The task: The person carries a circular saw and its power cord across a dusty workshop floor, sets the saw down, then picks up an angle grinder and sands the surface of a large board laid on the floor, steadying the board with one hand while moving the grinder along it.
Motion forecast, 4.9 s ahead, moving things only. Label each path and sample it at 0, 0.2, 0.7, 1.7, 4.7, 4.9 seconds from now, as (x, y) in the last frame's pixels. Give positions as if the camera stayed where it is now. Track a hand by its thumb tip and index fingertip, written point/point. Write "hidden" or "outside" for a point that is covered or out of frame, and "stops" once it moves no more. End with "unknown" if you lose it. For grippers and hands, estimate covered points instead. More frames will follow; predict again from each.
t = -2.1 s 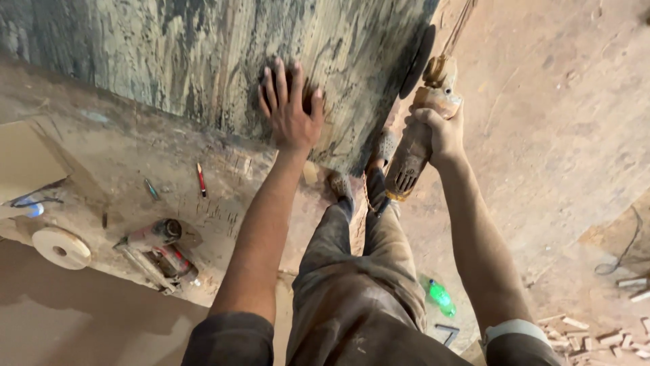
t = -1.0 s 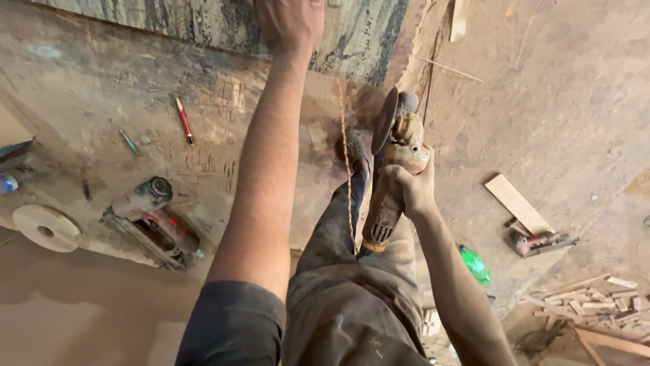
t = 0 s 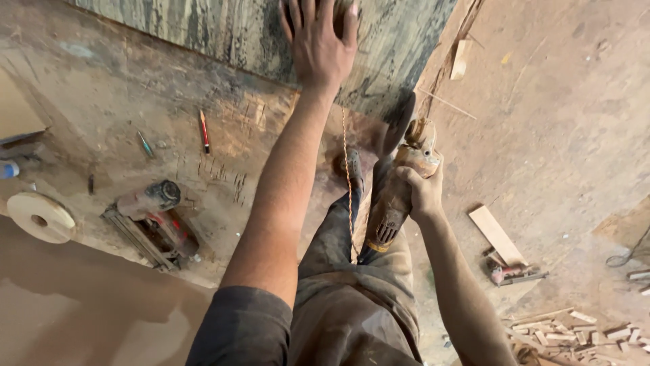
dusty orange corded angle grinder: (406, 175) (418, 150) (471, 51) outside outside outside
left hand: (356, 1)/outside (355, 3)/outside (350, 14)/outside outside unknown
right hand: (402, 170)/(420, 151) (415, 144)/(433, 125) (467, 36)/(481, 18) outside outside outside

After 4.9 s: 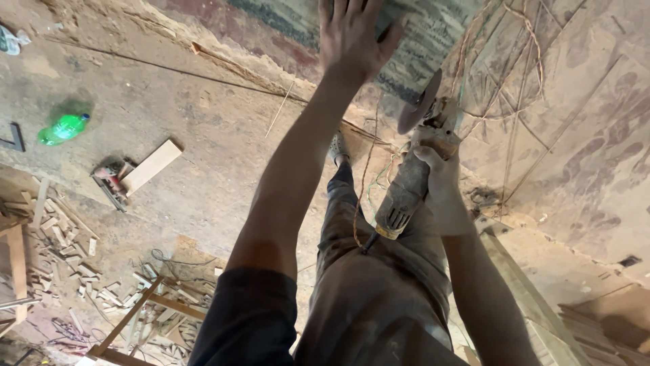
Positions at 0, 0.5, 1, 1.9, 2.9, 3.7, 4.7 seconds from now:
dusty orange corded angle grinder: (422, 158) (451, 115) (519, 16) outside outside hidden hidden
left hand: (398, 19)/outside (393, 30)/outside (380, 49)/(361, 7) (370, 79)/(352, 42) outside outside unknown
right hand: (419, 152)/(419, 140) (448, 104)/(446, 97) outside outside outside unknown

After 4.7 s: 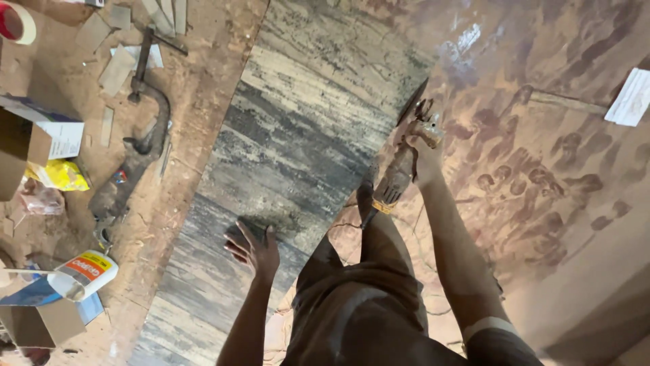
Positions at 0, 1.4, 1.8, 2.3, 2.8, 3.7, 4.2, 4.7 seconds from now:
dusty orange corded angle grinder: (410, 147) (421, 241) (349, 302) outside outside outside outside outside
left hand: (272, 226)/(236, 219) (422, 308)/(397, 266) (392, 357)/(364, 315) outside outside outside outside outside
right hand: (410, 140)/(412, 130) (415, 250)/(417, 233) (364, 311)/(338, 286) outside outside outside outside outside

